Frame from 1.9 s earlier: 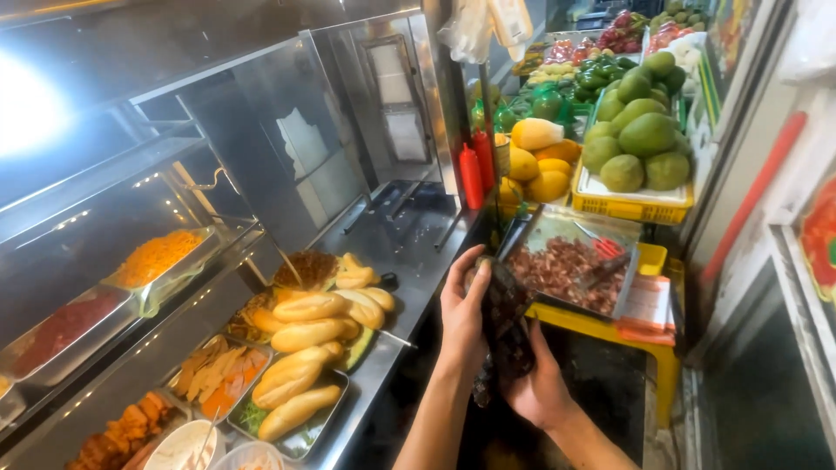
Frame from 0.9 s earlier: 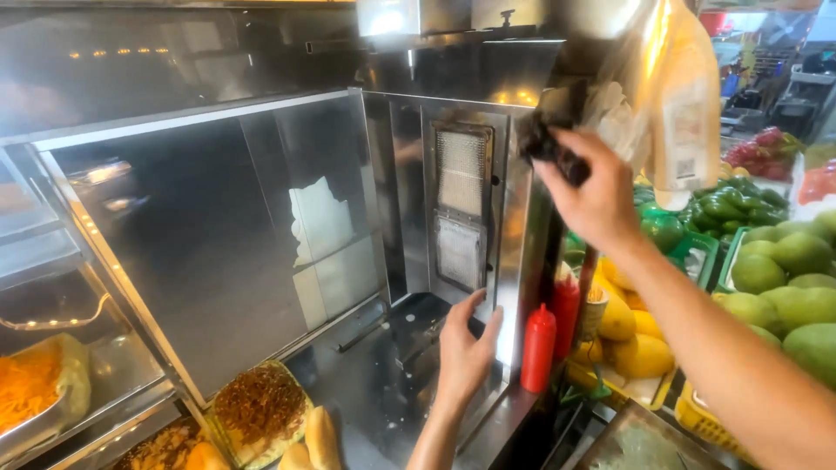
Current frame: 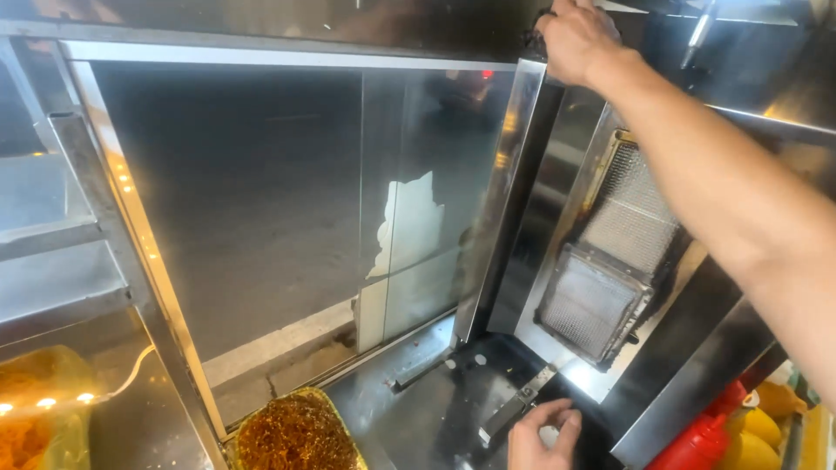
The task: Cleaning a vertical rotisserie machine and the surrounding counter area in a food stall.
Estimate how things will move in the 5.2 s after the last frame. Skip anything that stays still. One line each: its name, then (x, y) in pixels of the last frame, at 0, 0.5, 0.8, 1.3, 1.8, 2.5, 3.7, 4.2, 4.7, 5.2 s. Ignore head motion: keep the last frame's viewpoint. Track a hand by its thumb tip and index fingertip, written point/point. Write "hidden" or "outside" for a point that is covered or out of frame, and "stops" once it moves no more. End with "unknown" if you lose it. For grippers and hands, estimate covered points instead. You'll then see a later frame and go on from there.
dark checkered cleaning cloth: (537, 35) (523, 41) (539, 178) outside outside (769, 99) (740, 122) (730, 114) (801, 60) (729, 111)
left hand: (576, 424)/(570, 411) (588, 444)/(584, 432) (589, 448)/(587, 432) (684, 385)/(632, 334) (779, 281)/(679, 237) (775, 262)/(721, 267) (761, 263)/(712, 268) (760, 263)/(707, 262) (750, 267)/(698, 265) (758, 269)/(707, 264)
right hand: (561, 55)/(545, 37) (549, 51)/(527, 35) (581, 168)/(541, 161) outside outside (774, 121)/(765, 110) (748, 134)/(729, 114) (741, 132)/(733, 119) (812, 76)/(827, 57) (750, 135)/(751, 129)

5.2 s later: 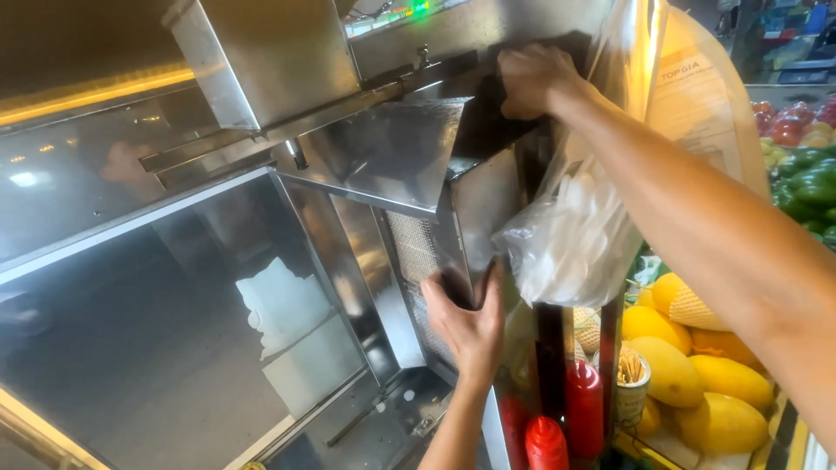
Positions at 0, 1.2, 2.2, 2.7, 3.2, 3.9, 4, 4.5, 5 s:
dark checkered cleaning cloth: (491, 89) (500, 114) (489, 118) (518, 87) (503, 132) (492, 341) (454, 399) outside outside
left hand: (498, 268)/(457, 276) (496, 271)/(457, 272) (499, 272)/(458, 267) (496, 278)/(455, 268) (494, 277)/(453, 270) (485, 447)/(423, 402) outside/(425, 468) outside outside
right hand: (521, 103)/(524, 95) (519, 112)/(542, 121) (481, 132)/(494, 146) (534, 93)/(546, 106) (487, 112)/(496, 104) (512, 283)/(483, 286) (468, 347)/(424, 341) outside outside

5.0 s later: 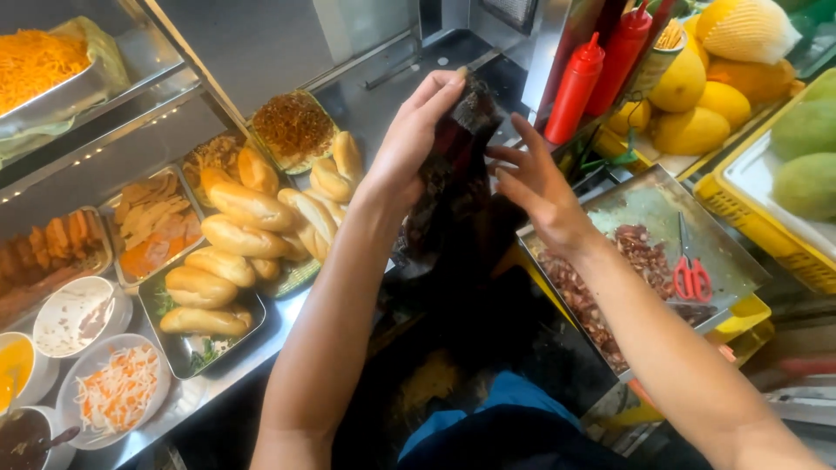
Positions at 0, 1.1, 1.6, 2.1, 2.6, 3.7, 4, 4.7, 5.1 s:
dark checkered cleaning cloth: (451, 170) (447, 217) (479, 201) (588, 76) outside outside outside outside outside
left hand: (454, 82)/(466, 92) (384, 108)/(381, 106) (465, 155)/(465, 157) outside outside outside outside outside outside
right hand: (497, 185)/(505, 122) (490, 167)/(482, 170) (540, 157)/(557, 141) (570, 81)/(612, 16) outside outside outside outside outside

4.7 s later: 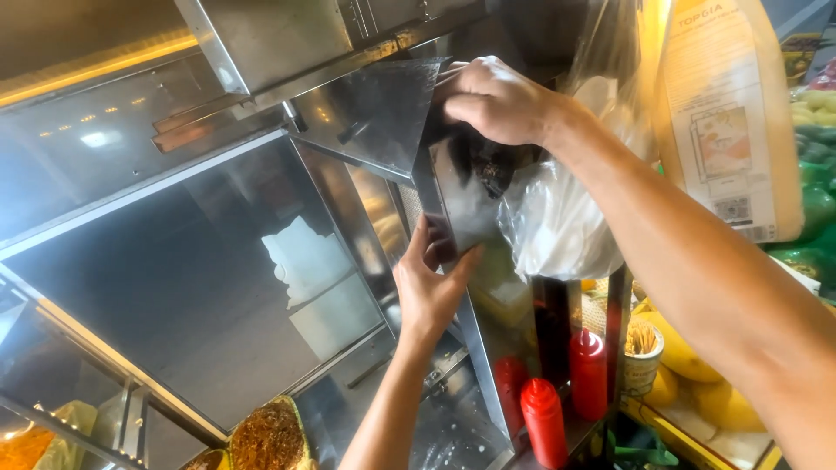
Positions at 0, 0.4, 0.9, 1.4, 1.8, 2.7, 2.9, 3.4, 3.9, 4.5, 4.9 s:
dark checkered cleaning cloth: (486, 154) (483, 123) (486, 150) (487, 127) (508, 140) (523, 77) (512, 105) (517, 112) (523, 115) (507, 59) (500, 59)
left hand: (480, 255)/(440, 215) (477, 256)/(453, 222) (479, 256)/(451, 221) (476, 254)/(457, 224) (472, 256)/(454, 223) (475, 257)/(460, 230) (477, 258)/(461, 231) (480, 258)/(464, 231) (483, 257)/(465, 228) (485, 261)/(464, 227) (488, 260)/(450, 217)
right hand: (453, 110)/(482, 123) (471, 71)/(445, 72) (457, 106)/(462, 120) (469, 68)/(437, 74) (506, 97)/(477, 123) (531, 31)/(504, 33) (493, 71)/(486, 76) (504, 71)/(479, 83) (523, 71)/(477, 67) (526, 36)/(513, 15) (514, 54)/(496, 21)

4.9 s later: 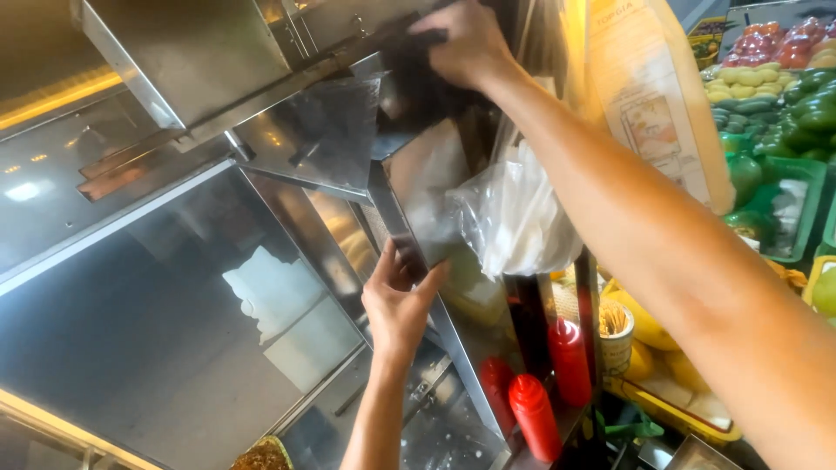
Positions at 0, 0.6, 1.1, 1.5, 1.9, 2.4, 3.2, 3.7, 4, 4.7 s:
dark checkered cleaning cloth: (425, 72) (448, 50) (452, 114) (471, 111) (471, 92) (491, 89) (488, 75) (517, 68) (503, 37) (492, 55)
left hand: (445, 271)/(401, 233) (439, 276)/(415, 244) (438, 275)/(417, 244) (435, 275)/(407, 239) (435, 279)/(415, 248) (436, 284)/(397, 244) (442, 282)/(407, 239) (445, 286)/(416, 243) (448, 285)/(402, 244) (439, 283)/(397, 244)
right hand: (437, 66)/(414, 35) (471, 41)/(459, 24) (452, 82)/(406, 62) (443, 79)/(430, 72) (453, 68)/(446, 64) (481, 67)/(498, 67) (496, 46)/(475, 49) (512, 37)/(470, 43) outside (491, 22)/(456, 27)

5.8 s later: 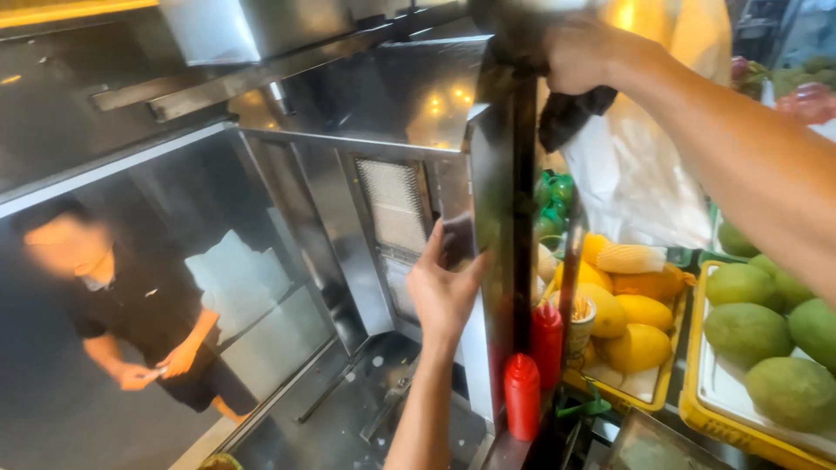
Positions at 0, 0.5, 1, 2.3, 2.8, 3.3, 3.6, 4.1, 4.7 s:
dark checkered cleaning cloth: (568, 111) (558, 114) hidden (469, 164) (464, 199) (457, 258) (491, 349) (569, 466) (605, 469)
left hand: (489, 258)/(456, 223) (488, 260)/(435, 227) (483, 269)/(453, 232) (419, 289)/(441, 266) (427, 298)/(446, 274) (427, 289)/(434, 268) (436, 290)/(449, 271) (489, 424)/(485, 429) (549, 418)/(509, 419)
right hand: (564, 74)/(569, 70) (549, 74)/(498, 69) unknown

